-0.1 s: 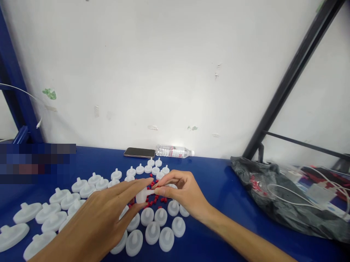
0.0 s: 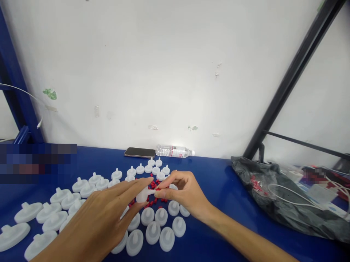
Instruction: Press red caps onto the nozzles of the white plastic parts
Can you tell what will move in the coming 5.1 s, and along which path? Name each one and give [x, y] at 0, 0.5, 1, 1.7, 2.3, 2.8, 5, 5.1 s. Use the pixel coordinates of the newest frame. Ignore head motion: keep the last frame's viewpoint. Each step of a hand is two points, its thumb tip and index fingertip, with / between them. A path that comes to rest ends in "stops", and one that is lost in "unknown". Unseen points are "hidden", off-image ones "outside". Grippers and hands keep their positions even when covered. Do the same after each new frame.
white plastic nozzle part: [143, 194] [147, 198] [155, 207] [165, 177] [186, 172] [193, 170] stops
white plastic nozzle part: [148, 216] [148, 216] [148, 216] [148, 216] [148, 216] [148, 215] [146, 197] [147, 197]
small red cap: [156, 191] [156, 197] [160, 211] hidden hidden hidden [193, 166] [193, 166]
left hand: [147, 198]/[157, 181] [125, 201]/[157, 177] [136, 208]/[167, 186] [139, 205]/[164, 185] [138, 194]/[146, 192] [145, 204]/[149, 210] [142, 197]/[155, 184] unknown
right hand: [150, 200]/[158, 190] [150, 215]/[159, 198] [157, 242]/[142, 182] [163, 190]/[162, 172] [189, 167]/[187, 171] [187, 162]/[184, 158] [172, 194]/[172, 200] [169, 190]/[168, 196]

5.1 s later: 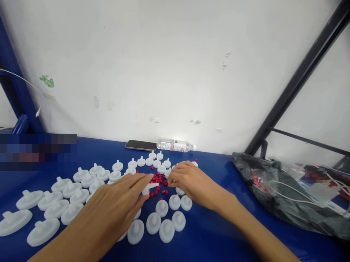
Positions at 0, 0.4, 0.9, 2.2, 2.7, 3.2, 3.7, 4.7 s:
white plastic nozzle part: [148, 189] [149, 187] [149, 187] [160, 202] [179, 159] [195, 172] hidden hidden
white plastic nozzle part: [135, 211] [135, 211] [135, 211] [135, 211] [135, 211] [138, 209] [139, 208] [135, 187]
small red cap: hidden [160, 180] [161, 181] [163, 212] hidden hidden hidden hidden
right hand: [170, 183]/[169, 189] [156, 180]/[156, 181] [157, 189]/[162, 180] [159, 248]/[148, 198] [177, 158]/[179, 160] [196, 165]/[194, 168] [171, 183]/[170, 183] [167, 184]/[167, 185]

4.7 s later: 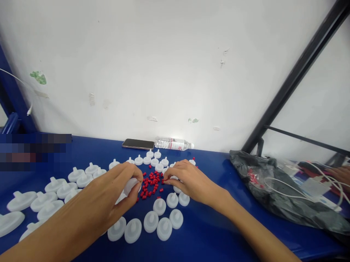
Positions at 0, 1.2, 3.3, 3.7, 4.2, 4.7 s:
white plastic nozzle part: [132, 186] hidden [198, 181] stops
white plastic nozzle part: [133, 230] [133, 230] [133, 230] [139, 209] [133, 187] hidden
small red cap: hidden [154, 195] hidden hidden [200, 175] [200, 175]
right hand: [164, 183]/[165, 183] [144, 206]/[152, 199] [201, 178]/[198, 181] [178, 168]/[177, 171] [159, 186]/[162, 191] [165, 187]/[163, 194]

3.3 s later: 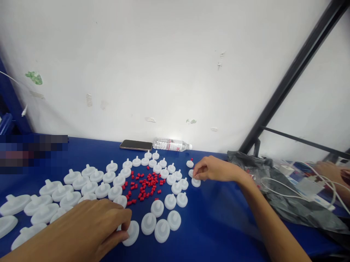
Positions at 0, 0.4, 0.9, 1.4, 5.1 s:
white plastic nozzle part: [131, 233] [136, 212] [130, 189] hidden [198, 169]
left hand: [117, 224]/[117, 239] [127, 205]/[131, 209] [128, 188]/[138, 194] unknown
right hand: [199, 179]/[196, 182] [175, 170]/[175, 172] [157, 187]/[159, 193] [163, 188]/[161, 195] [162, 182]/[163, 184]

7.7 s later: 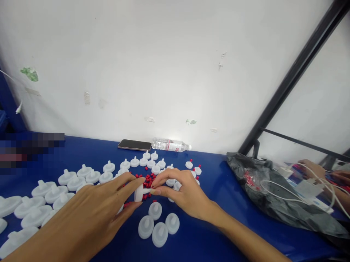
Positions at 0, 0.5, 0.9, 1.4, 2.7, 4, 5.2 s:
white plastic nozzle part: [140, 193] [149, 205] [153, 212] [187, 159] hidden [201, 177] [201, 177]
white plastic nozzle part: [145, 227] [145, 227] [145, 227] [145, 227] [139, 201] [141, 200] [153, 210]
small red cap: [153, 191] [161, 208] hidden hidden hidden [203, 172] [203, 172]
left hand: [138, 196]/[143, 182] [137, 213]/[154, 194] [145, 214]/[158, 203] [146, 210]/[154, 195] [127, 213]/[140, 196] [129, 204]/[146, 191] [126, 209]/[159, 196]
right hand: [148, 191]/[150, 192] [152, 228]/[142, 179] [149, 242]/[133, 194] [186, 144]/[183, 156] [164, 178]/[165, 178] [160, 187]/[161, 188] [164, 253]/[146, 180]

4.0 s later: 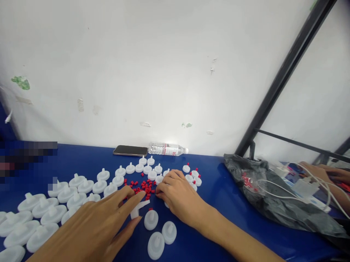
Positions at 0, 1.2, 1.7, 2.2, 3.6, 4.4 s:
white plastic nozzle part: [136, 210] [146, 221] [155, 242] [171, 183] [206, 187] [206, 187]
white plastic nozzle part: [151, 220] [151, 220] [151, 220] [151, 220] [135, 215] [130, 211]
small red cap: hidden [157, 223] [159, 256] [173, 181] [209, 182] [209, 182]
left hand: [124, 214]/[142, 199] [119, 220]/[153, 205] unknown
right hand: [156, 194]/[158, 195] outside/[140, 188] outside/[127, 218] [165, 194]/[172, 183] [148, 213]/[150, 209] [143, 210]/[143, 205]

